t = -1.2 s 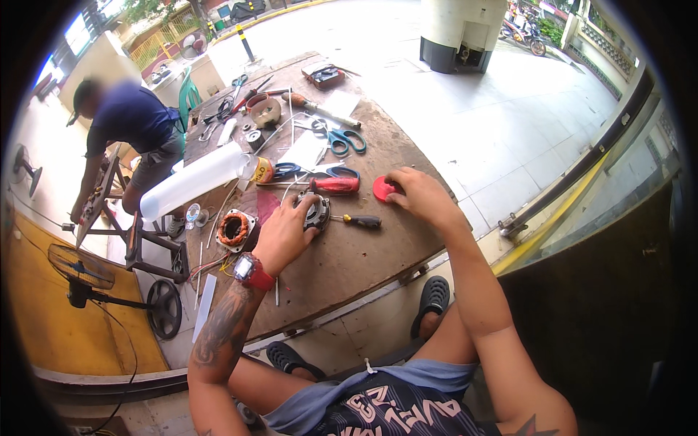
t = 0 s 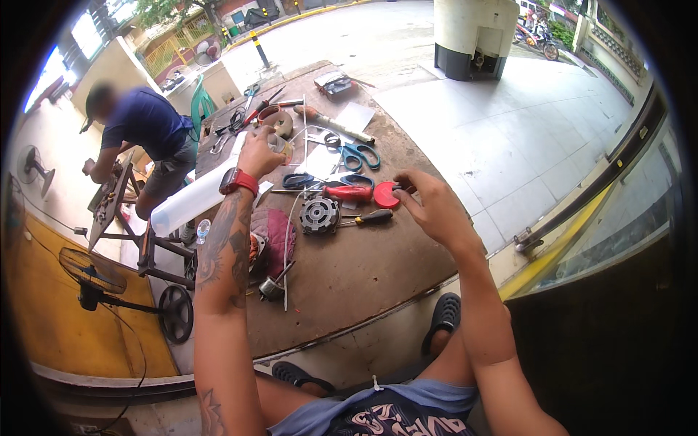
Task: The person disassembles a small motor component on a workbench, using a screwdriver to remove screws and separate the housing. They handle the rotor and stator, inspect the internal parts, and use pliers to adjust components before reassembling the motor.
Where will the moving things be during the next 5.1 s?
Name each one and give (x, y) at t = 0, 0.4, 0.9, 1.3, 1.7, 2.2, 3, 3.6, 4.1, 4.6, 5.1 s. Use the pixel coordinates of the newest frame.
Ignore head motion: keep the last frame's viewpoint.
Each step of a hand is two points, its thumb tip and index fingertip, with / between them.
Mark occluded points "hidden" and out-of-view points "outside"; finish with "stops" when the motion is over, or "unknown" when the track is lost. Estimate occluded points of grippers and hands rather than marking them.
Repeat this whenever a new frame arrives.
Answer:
small black motor part: (397, 189) (380, 188) (330, 250) (325, 251) (325, 251) (325, 251) hidden hidden hidden hidden hidden
curled white plastic sheet: (194, 201) (194, 201) (194, 201) (194, 201) (194, 201) (190, 196) (242, 160) stops
yellow and black pliers: hidden hidden hidden hidden (109, 197) (109, 197) (109, 197) (109, 197) (109, 197) (111, 210) (114, 262)
left hand: (285, 161)/(271, 133) (282, 157)/(268, 120) (182, 310)/(166, 293) (148, 272)/(156, 270) (153, 246)/(162, 249) (158, 231)/(160, 229) (168, 232)/(174, 241) (117, 214)/(115, 219) (120, 203)/(115, 203) (114, 218)/(112, 225) (116, 282)/(115, 278)
right hand: (398, 192)/(399, 181) (384, 195)/(381, 183) (331, 249)/(328, 234) (214, 150)/(217, 147) (222, 167)/(227, 164) (205, 151)/(226, 154) (198, 183)/(202, 176) (221, 168)/(226, 146) (228, 167)/(232, 145) (224, 168)/(228, 146) (216, 166)/(222, 145)

